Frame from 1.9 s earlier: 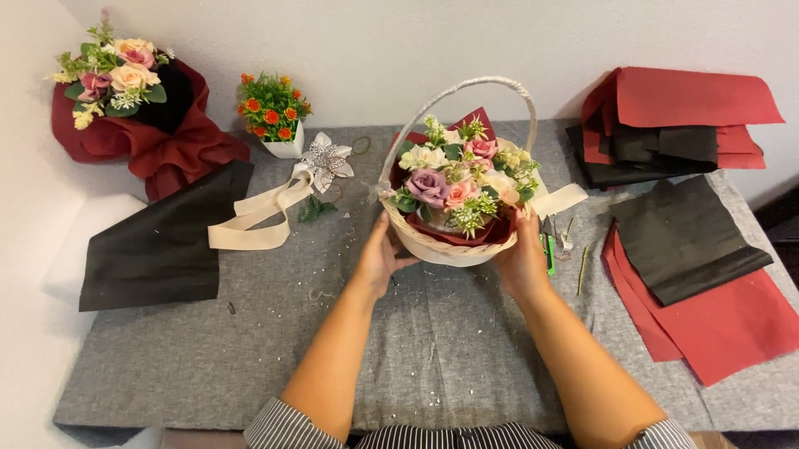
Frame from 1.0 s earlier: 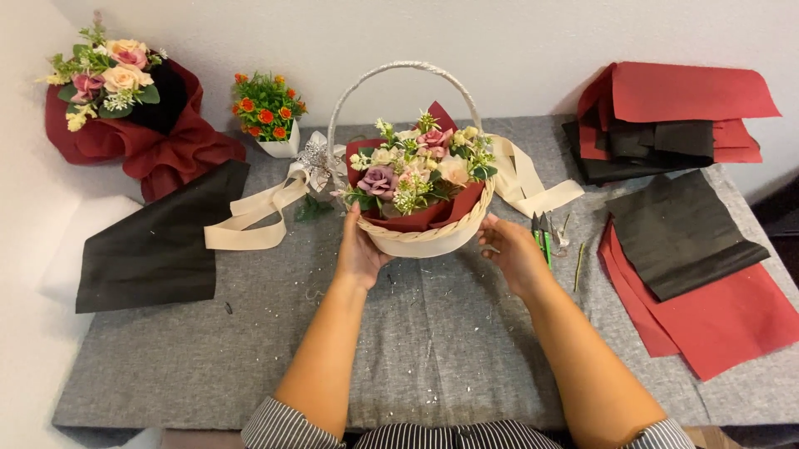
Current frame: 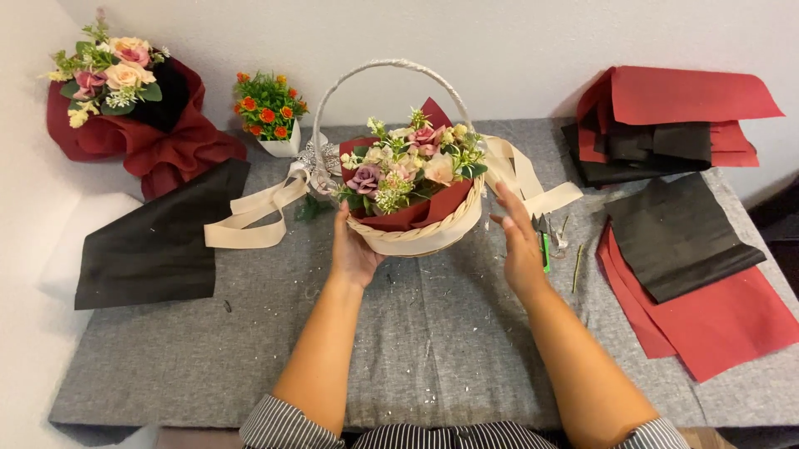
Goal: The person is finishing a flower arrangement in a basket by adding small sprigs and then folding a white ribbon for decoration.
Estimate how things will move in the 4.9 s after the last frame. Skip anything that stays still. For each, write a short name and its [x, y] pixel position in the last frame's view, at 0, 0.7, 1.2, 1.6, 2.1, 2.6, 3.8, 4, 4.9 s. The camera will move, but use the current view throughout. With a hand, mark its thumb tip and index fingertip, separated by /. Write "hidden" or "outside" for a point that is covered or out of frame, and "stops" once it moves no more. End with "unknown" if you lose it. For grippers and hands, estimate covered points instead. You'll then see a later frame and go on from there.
white wicker flower basket: [409, 188] [404, 187] [409, 190] [413, 195] [418, 193] [427, 195] [425, 195] [425, 195] [410, 189]
right hand: [506, 220]/[498, 187] [494, 227]/[493, 189] [494, 217]/[496, 199] [496, 216]/[499, 208] [493, 218]/[497, 211] stops

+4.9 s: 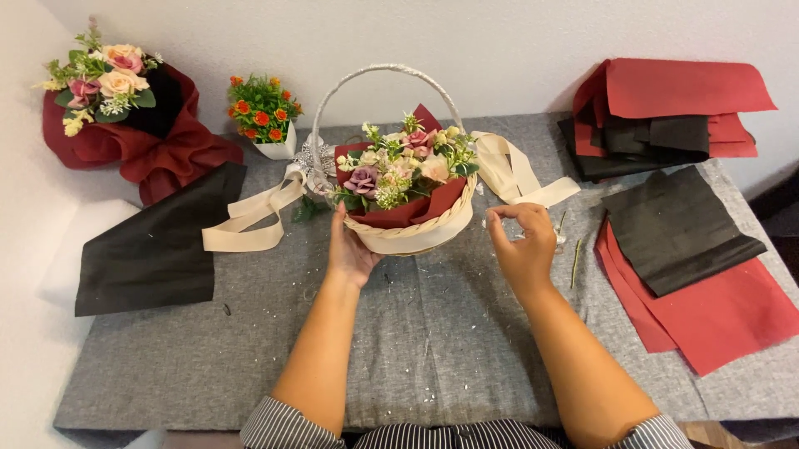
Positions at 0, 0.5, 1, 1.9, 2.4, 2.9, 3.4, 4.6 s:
white wicker flower basket: [404, 188] [405, 187] [419, 189] [432, 199] stops
left hand: [340, 203]/[372, 209] [342, 203]/[369, 209] [359, 207]/[383, 213] [368, 207]/[380, 210] [372, 204]/[371, 210] [373, 208]/[373, 215] [356, 208]/[371, 211] [344, 207]/[349, 214]
right hand: [491, 213]/[492, 213] [496, 209]/[499, 200] [502, 218]/[494, 193] [504, 228]/[492, 205] [505, 232]/[491, 210] [504, 230]/[492, 211] [500, 229]/[489, 210] [509, 210]/[509, 190]

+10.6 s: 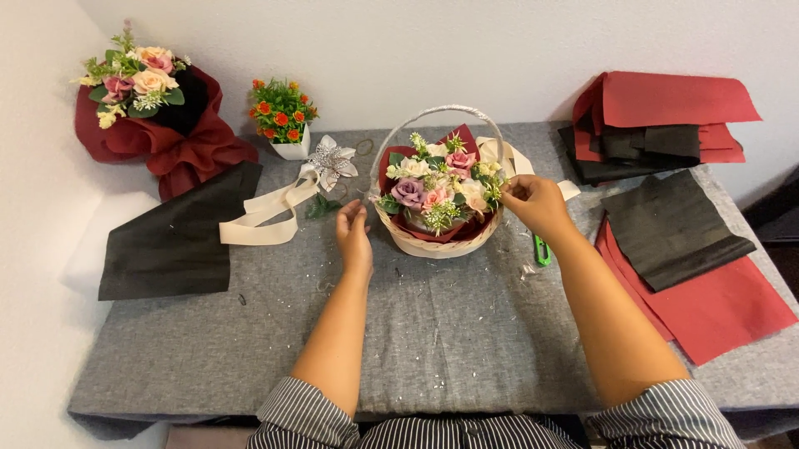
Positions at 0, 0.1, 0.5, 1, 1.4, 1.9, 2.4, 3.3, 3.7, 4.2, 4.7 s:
left hand: [365, 212]/[359, 201] [365, 212]/[359, 201] [365, 211]/[359, 201] [369, 209]/[363, 200] [368, 208]/[362, 199] [368, 209]/[362, 200] [368, 209]/[362, 201] [375, 206]/[370, 196] [380, 205]/[375, 196] [386, 205]/[366, 193] [430, 251]/[417, 230]
right hand: [502, 198]/[504, 196] [502, 200]/[505, 196] [503, 195]/[504, 188] [506, 195]/[509, 184] [503, 182]/[505, 176] [504, 180]/[504, 178] [502, 186]/[506, 180] [503, 184]/[506, 172] [520, 188]/[520, 188] [506, 202]/[504, 195] [507, 198]/[506, 198]

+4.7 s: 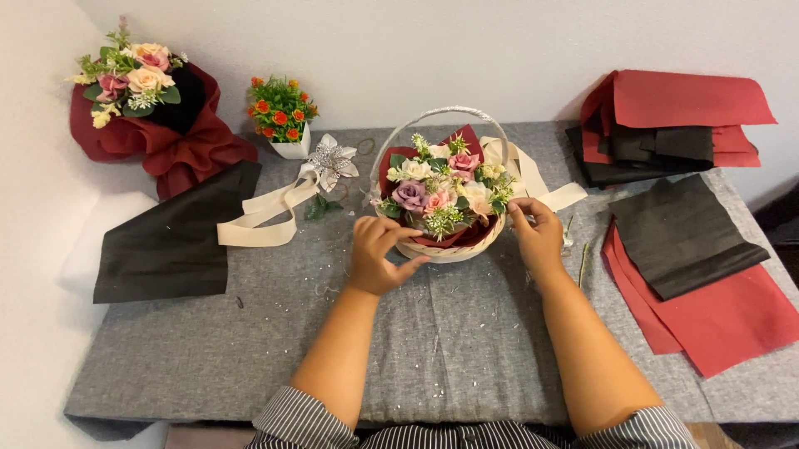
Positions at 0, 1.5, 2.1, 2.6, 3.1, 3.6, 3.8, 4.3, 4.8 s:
left hand: [431, 259]/[417, 236] [381, 212]/[379, 213] [369, 214]/[369, 211] [378, 216]/[377, 214] [379, 215]/[379, 213] [379, 215]/[378, 213] [378, 215]/[378, 213] [434, 250]/[432, 236] [423, 247]/[426, 255]
right hand: [511, 203]/[510, 203] [511, 201]/[512, 206] [530, 198]/[513, 207] [523, 201]/[512, 207] stops

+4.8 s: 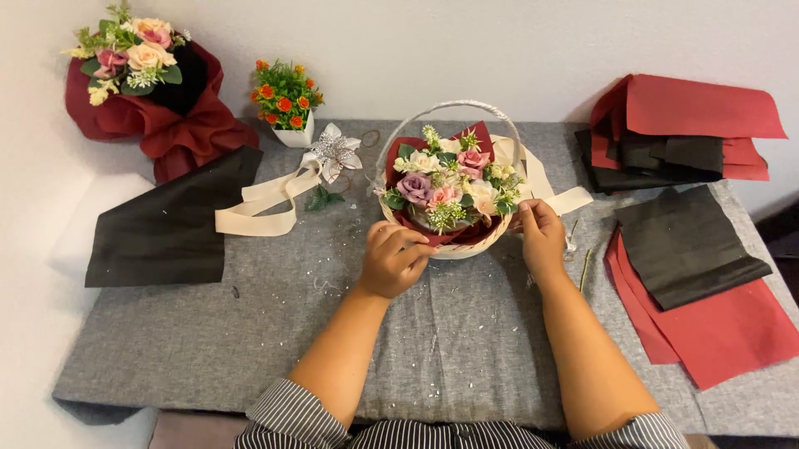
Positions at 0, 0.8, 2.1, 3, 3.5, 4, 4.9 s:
left hand: [428, 244]/[430, 253] [382, 211]/[384, 219] [366, 208]/[381, 207] [343, 212]/[364, 206] [396, 166]/[383, 152] [393, 162]/[389, 155] [408, 131]/[416, 113]
right hand: [524, 202]/[517, 209] [527, 203]/[520, 206] [520, 205]/[516, 208] [541, 201]/[535, 206] [517, 142]/[515, 110] [512, 137]/[513, 124] [505, 135]/[506, 113]

